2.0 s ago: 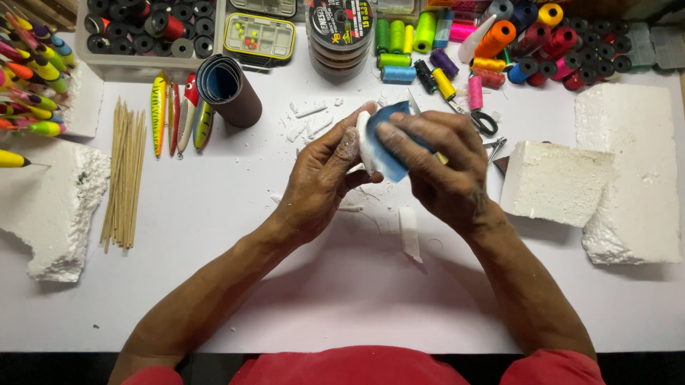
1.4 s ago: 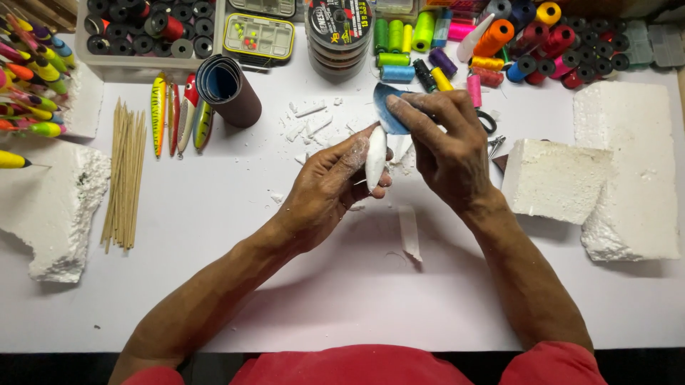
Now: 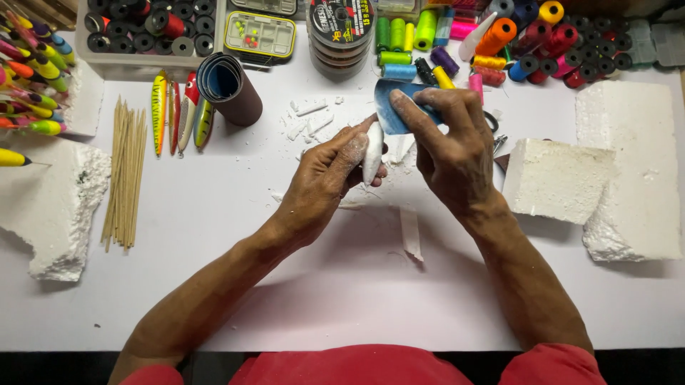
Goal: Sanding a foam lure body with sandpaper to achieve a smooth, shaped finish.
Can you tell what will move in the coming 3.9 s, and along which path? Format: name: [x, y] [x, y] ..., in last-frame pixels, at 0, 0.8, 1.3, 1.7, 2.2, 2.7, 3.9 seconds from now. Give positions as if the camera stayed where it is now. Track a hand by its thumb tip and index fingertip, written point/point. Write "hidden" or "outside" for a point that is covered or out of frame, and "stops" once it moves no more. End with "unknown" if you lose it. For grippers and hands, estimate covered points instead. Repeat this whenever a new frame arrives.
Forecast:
white foam lure body: [372, 152] [367, 129] [365, 140] [363, 139] [367, 124] [367, 150] [366, 127]
blue-backed sandpaper piece: [398, 107] [384, 155] [408, 100] [399, 133] [380, 154] [396, 118] [384, 149]
left hand: [360, 139]/[381, 116] [353, 127]/[380, 110] [351, 129]/[375, 106] [349, 130]/[370, 115] [355, 135]/[370, 120] [355, 136]/[372, 125] [359, 143]/[370, 126]
right hand: [419, 114]/[396, 95] [400, 157]/[370, 151] [425, 109]/[407, 85] [409, 140]/[391, 121] [397, 157]/[368, 152] [413, 124]/[388, 108] [404, 149]/[370, 143]

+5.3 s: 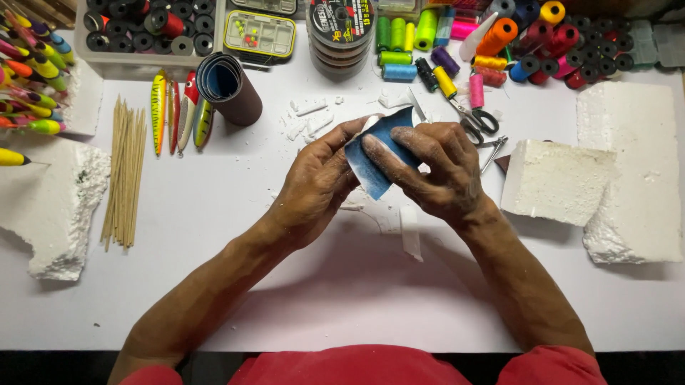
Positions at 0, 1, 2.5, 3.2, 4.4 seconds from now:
white foam lure body: [370, 123] [370, 125] [360, 133] [379, 135] [365, 139]
blue-backed sandpaper piece: [380, 151] [381, 153] [403, 111] [408, 106] [401, 112]
left hand: [362, 140]/[383, 118] [363, 138]/[384, 119] [347, 128]/[354, 112] [335, 118]/[339, 114] [311, 110]/[341, 113]
right hand: [397, 151]/[368, 143] [400, 156]/[372, 146] [399, 148]/[383, 127] [387, 149]/[388, 121] [380, 145]/[379, 129]

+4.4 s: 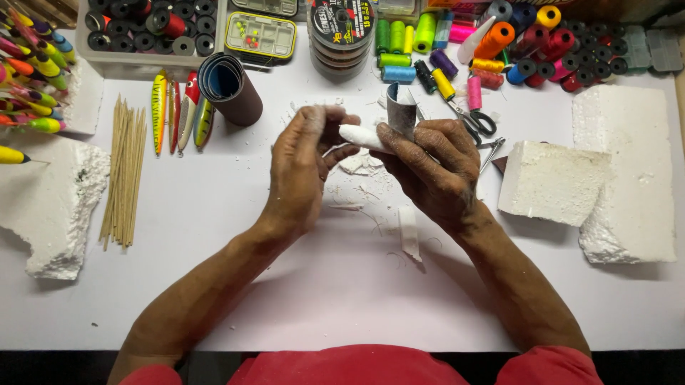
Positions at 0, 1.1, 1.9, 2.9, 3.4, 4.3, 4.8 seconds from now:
white foam lure body: [366, 138] [372, 163] [367, 166] [369, 127] [382, 138] [372, 142] [366, 148]
blue-backed sandpaper piece: [401, 111] [388, 119] [388, 130] [417, 107] [429, 101] [401, 110] [391, 123]
left hand: [313, 109]/[342, 113] [361, 141]/[384, 126] [359, 141]/[385, 131] [350, 135]/[355, 117] [375, 149]/[390, 125] [366, 141]/[384, 128] [363, 144]/[384, 135]
right hand: [380, 144]/[380, 128] [397, 135]/[384, 129] [398, 144]/[384, 139] [397, 142]/[401, 121] [427, 112]/[467, 73] [410, 123]/[399, 112] [396, 138]/[389, 122]

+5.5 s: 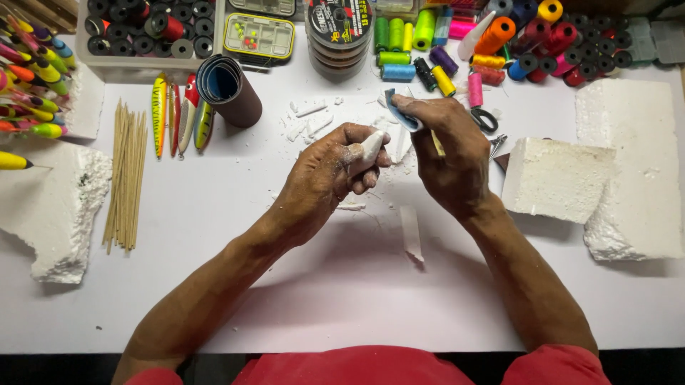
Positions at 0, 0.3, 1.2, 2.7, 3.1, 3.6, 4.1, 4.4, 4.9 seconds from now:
white foam lure body: [367, 152] [366, 151] [380, 147] [371, 142] [363, 128] [357, 127] [362, 141] [362, 142] [358, 131]
blue-backed sandpaper piece: [400, 110] [395, 107] [409, 106] [404, 106] [394, 114] [376, 144] [385, 118] [385, 120] [379, 148]
left hand: [358, 147]/[383, 139] [356, 144]/[381, 139] [375, 152]/[380, 141] [365, 135]/[372, 126] [352, 127]/[356, 104] [346, 126]/[361, 91] [351, 130]/[374, 103] [350, 132]/[373, 105] [346, 126]/[369, 98]
right hand: [409, 117]/[399, 109] [408, 114]/[396, 102] [400, 130]/[399, 126] [383, 141]/[387, 133] [379, 140]/[377, 137] [383, 160]/[375, 146] [392, 136]/[384, 115] [391, 135]/[381, 116] [378, 166]/[370, 154]

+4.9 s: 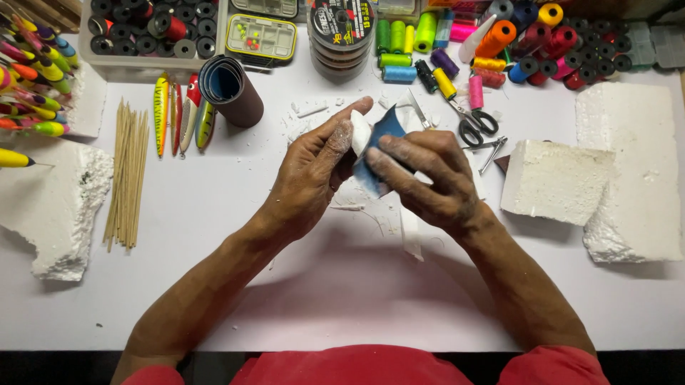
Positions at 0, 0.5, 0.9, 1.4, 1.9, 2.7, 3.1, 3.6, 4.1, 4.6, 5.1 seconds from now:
white foam lure body: [360, 133] [363, 140] [363, 131] [365, 132] [355, 123] [377, 127] [379, 166] [374, 146] [372, 141] [372, 122] [373, 140]
blue-backed sandpaper piece: [380, 150] [398, 101] [399, 112] [401, 113] [404, 114] [389, 139] [393, 120] [420, 105] [406, 116] [390, 134] [400, 110]
left hand: [348, 128]/[371, 100] [349, 129]/[372, 103] [351, 131]/[354, 117] [379, 150]/[370, 118] [354, 134]/[353, 95] [370, 157]/[382, 121] [373, 155]/[395, 134] [375, 156]/[385, 116] [381, 158]/[384, 114] [379, 159]/[379, 115] [377, 153]/[376, 107]
right hand: [379, 167]/[372, 155] [407, 119]/[406, 89] [377, 149]/[384, 129] [388, 143]/[382, 130] [381, 151]/[380, 122] [396, 156]/[381, 143] [398, 138]/[389, 122] [430, 118]/[419, 99] [411, 135]/[404, 115] [393, 149]/[377, 139] [413, 123]/[399, 106]

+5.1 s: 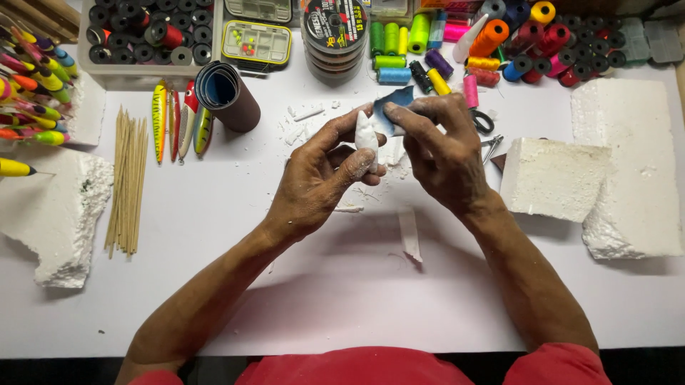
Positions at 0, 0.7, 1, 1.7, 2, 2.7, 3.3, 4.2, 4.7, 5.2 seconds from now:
white foam lure body: [366, 140] [367, 143] [365, 145] [366, 154] [362, 159] [365, 174] [363, 179] [362, 159] [364, 160] [368, 180]
blue-backed sandpaper piece: [393, 110] [399, 110] [402, 104] [392, 124] [390, 129] [389, 136] [390, 140] [396, 139] [398, 112] [389, 142]
left hand: [370, 153]/[369, 107] [368, 152]/[373, 109] [361, 151]/[377, 116] [371, 159]/[373, 135] [367, 158]/[370, 132] [356, 155]/[366, 135] [352, 153]/[368, 139] [350, 150]/[369, 142] [343, 140]/[368, 143] [360, 160]/[369, 144]
right hand: [407, 123]/[391, 106] [411, 119]/[399, 101] [407, 119]/[397, 98] [393, 135]/[386, 118] [388, 141]/[385, 121] [390, 142]/[379, 137] [392, 146]/[381, 143] [401, 141]/[388, 142] [406, 132]/[397, 108] [396, 144]/[381, 145]

